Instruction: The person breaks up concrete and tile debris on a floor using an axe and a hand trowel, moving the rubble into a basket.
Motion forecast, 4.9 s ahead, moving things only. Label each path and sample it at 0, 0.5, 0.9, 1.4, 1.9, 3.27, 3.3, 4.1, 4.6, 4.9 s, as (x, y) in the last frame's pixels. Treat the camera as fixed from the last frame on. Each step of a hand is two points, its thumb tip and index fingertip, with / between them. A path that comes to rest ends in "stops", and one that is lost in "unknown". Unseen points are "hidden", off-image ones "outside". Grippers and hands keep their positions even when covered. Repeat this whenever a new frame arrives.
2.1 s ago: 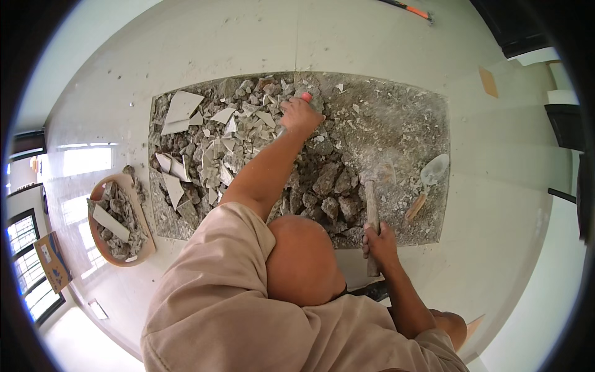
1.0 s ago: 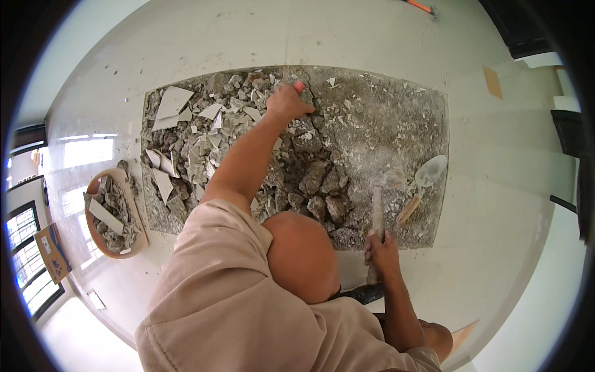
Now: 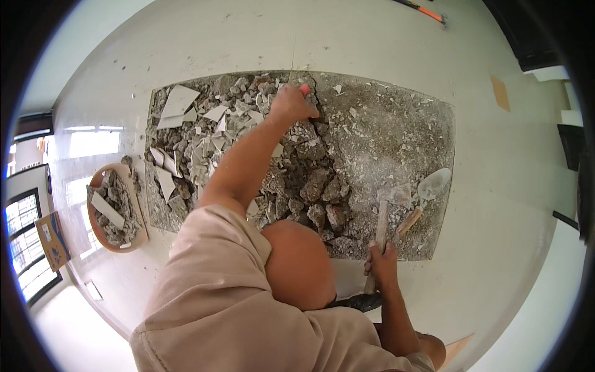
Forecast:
axe with wooden handle: (382, 226) (383, 228) (382, 226) (379, 225) (388, 183) (432, 131) (391, 127) (413, 208) (425, 188) (519, 213)
chisel with red grip: (303, 90) (237, 103) (167, 154) (320, 62) (350, 84) (356, 89) (357, 90) (384, 110) (382, 129) (384, 131)
large rough concrete chunk: (302, 95) (256, 116) (173, 180) hidden hidden hidden hidden hidden hidden (174, 197)
left hand: (310, 111)/(288, 93) (249, 131)/(244, 119) (174, 166)/(163, 159) (339, 77)/(330, 75) (372, 96)/(360, 96) (372, 105)/(359, 103) (372, 106)/(358, 103) (400, 129)/(386, 128) (394, 148)/(382, 143) (396, 150)/(382, 143)
right hand: (372, 242)/(375, 249) (372, 241)/(376, 247) (374, 237)/(375, 243) (371, 237)/(373, 241) (380, 205)/(376, 212) (400, 139)/(406, 142) (384, 140)/(394, 144) (397, 226)/(396, 231) (405, 194)/(414, 195) (496, 226)/(490, 212)

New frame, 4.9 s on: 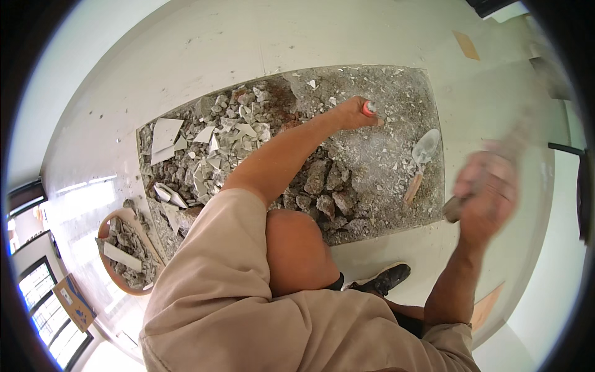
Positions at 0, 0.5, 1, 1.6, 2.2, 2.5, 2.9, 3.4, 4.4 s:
axe with wooden handle: (509, 147) (501, 135) (447, 135) (427, 163) (424, 180) (441, 168) (443, 183) (447, 186) (454, 187)
chisel with red grip: (367, 110) (370, 111) (370, 112) (369, 111) (383, 108) (383, 129) (384, 133) stops
left hand: (382, 124)/(368, 121) (381, 126)/(370, 122) (381, 128)/(368, 123) (383, 129)/(368, 123) (387, 115)/(375, 121) (398, 142)/(385, 139) (394, 151)/(384, 146) stops
right hand: (492, 165)/(483, 154) (486, 159)/(472, 154) (423, 164)/(421, 168) (416, 183)/(414, 188) (415, 195)/(413, 200) (435, 187)/(429, 194) (427, 192)/(438, 185) (431, 190)/(441, 189) (432, 189)/(439, 182)

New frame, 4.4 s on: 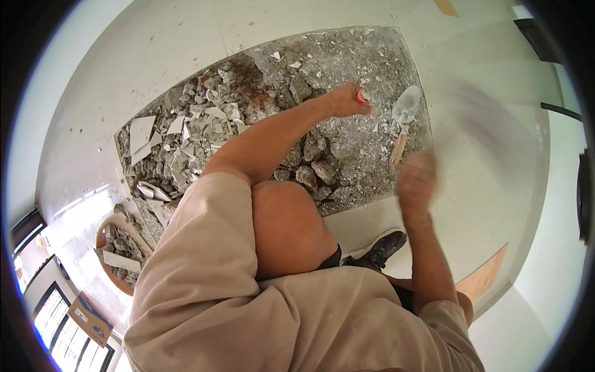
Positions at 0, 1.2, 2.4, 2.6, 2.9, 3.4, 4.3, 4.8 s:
axe with wooden handle: (437, 141) (426, 143) (319, 48) (369, 3) (319, 46) (336, 49) (377, 126) (553, 107)
chisel with red grip: (362, 97) (376, 103) (287, 31) (293, 31) (298, 34) (302, 41) (298, 45) (342, 48)
left hand: (373, 112)/(359, 110) (373, 113)/(364, 112) (311, 39)/(299, 40) (312, 41)/(300, 43) (315, 41)/(306, 41) (318, 46)/(309, 45) (310, 51)/(299, 59) (362, 61)/(347, 62)
right hand: (411, 145)/(420, 137) (416, 162)/(414, 170) (325, 61)/(340, 65) (355, 12)/(359, 29) (326, 60)/(339, 65) (340, 71)/(349, 78) (377, 147)/(376, 157) (528, 107)/(502, 90)

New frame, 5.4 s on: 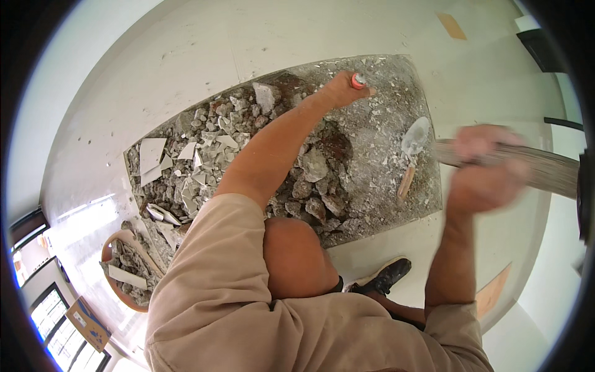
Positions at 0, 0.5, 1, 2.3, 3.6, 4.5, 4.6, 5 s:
axe with wooden handle: (537, 169) (534, 156) (509, 150) (419, 105) (505, 92) (454, 118) (451, 126) (413, 160)
chisel with red grip: (357, 82) (356, 82) (358, 87) (332, 54) (338, 59) (366, 62) (364, 67) (309, 99)
flat grey concrete piece: hidden hidden hidden hidden hidden (306, 79) (304, 81) (293, 87)
left hand: (374, 92)/(361, 94) (372, 96)/(358, 95) (372, 100)/(356, 99) (354, 59)/(341, 65) (355, 71)/(342, 71) (370, 61)/(359, 69) (370, 66)/(358, 74) (318, 102)/(302, 108)
right hand: (481, 131)/(485, 128) (503, 143)/(482, 130) (462, 139)/(460, 138) (417, 135)/(411, 148) (455, 80)/(439, 79) (440, 141)/(432, 149) (438, 151)/(431, 158) (406, 178)/(406, 185)

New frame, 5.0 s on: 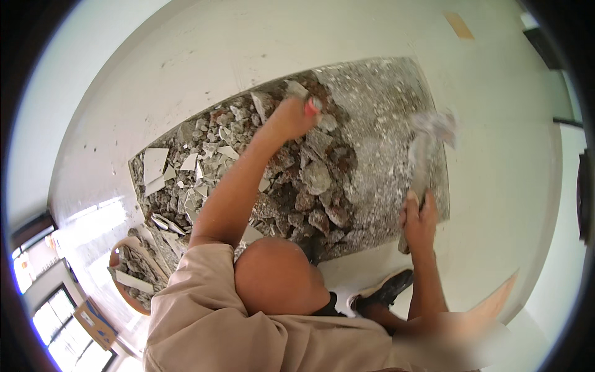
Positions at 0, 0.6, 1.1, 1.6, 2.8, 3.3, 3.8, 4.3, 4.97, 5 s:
axe with wooden handle: (419, 172) (572, 242) (559, 186) (548, 185) (474, 179) (398, 189) (404, 191) (563, 249) (500, 272) (465, 248)
chisel with red grip: (311, 108) (383, 111) (387, 117) (390, 117) (415, 117) (324, 44) (245, 66) (252, 60) (281, 61) (282, 62)
left hand: (320, 110)/(304, 117) (402, 129)/(388, 125) (401, 134)/(387, 132) (402, 133)/(388, 130) (410, 124)/(403, 125) (346, 47)/(338, 49) (257, 68)/(253, 74) (263, 70)/(254, 73) (286, 70)/(280, 77) (289, 70)/(283, 76)
right hand: (411, 191)/(412, 198) (557, 251)/(547, 212) (529, 202)/(520, 197) (526, 201)/(514, 193) (458, 196)/(454, 201) (384, 200)/(396, 200) (390, 196)/(397, 196) (546, 265)/(543, 225) (454, 239)/(447, 221) (434, 237)/(432, 219)

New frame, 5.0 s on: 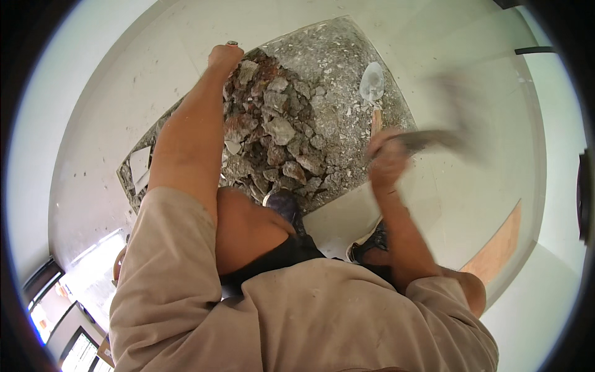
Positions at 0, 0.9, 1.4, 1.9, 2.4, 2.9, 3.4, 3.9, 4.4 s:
axe with wooden handle: (430, 139) (340, 153) (475, 49) outside (372, 1) (316, 104) (466, 94) (464, 58) (361, 95)
chisel with red grip: (232, 46) (221, 55) (212, 70) (197, 81) (180, 101) (190, 89) (205, 87) (226, 80) (228, 77)
left hand: (239, 52)/(234, 57) (224, 68)/(219, 68) (219, 75)/(216, 83) (203, 85)/(202, 93) (188, 105)/(186, 110) (196, 96)/(192, 102) (212, 84)/(208, 94) (237, 76)/(230, 84) (238, 73)/(230, 80)
right hand: (391, 133)/(386, 124) (339, 161)/(336, 176) (401, 46)/(382, 43) (376, 29)/(374, 37) (358, 36)/(359, 44) (324, 115)/(333, 126) (407, 87)/(399, 92) (401, 87)/(401, 94) (361, 116)/(362, 134)

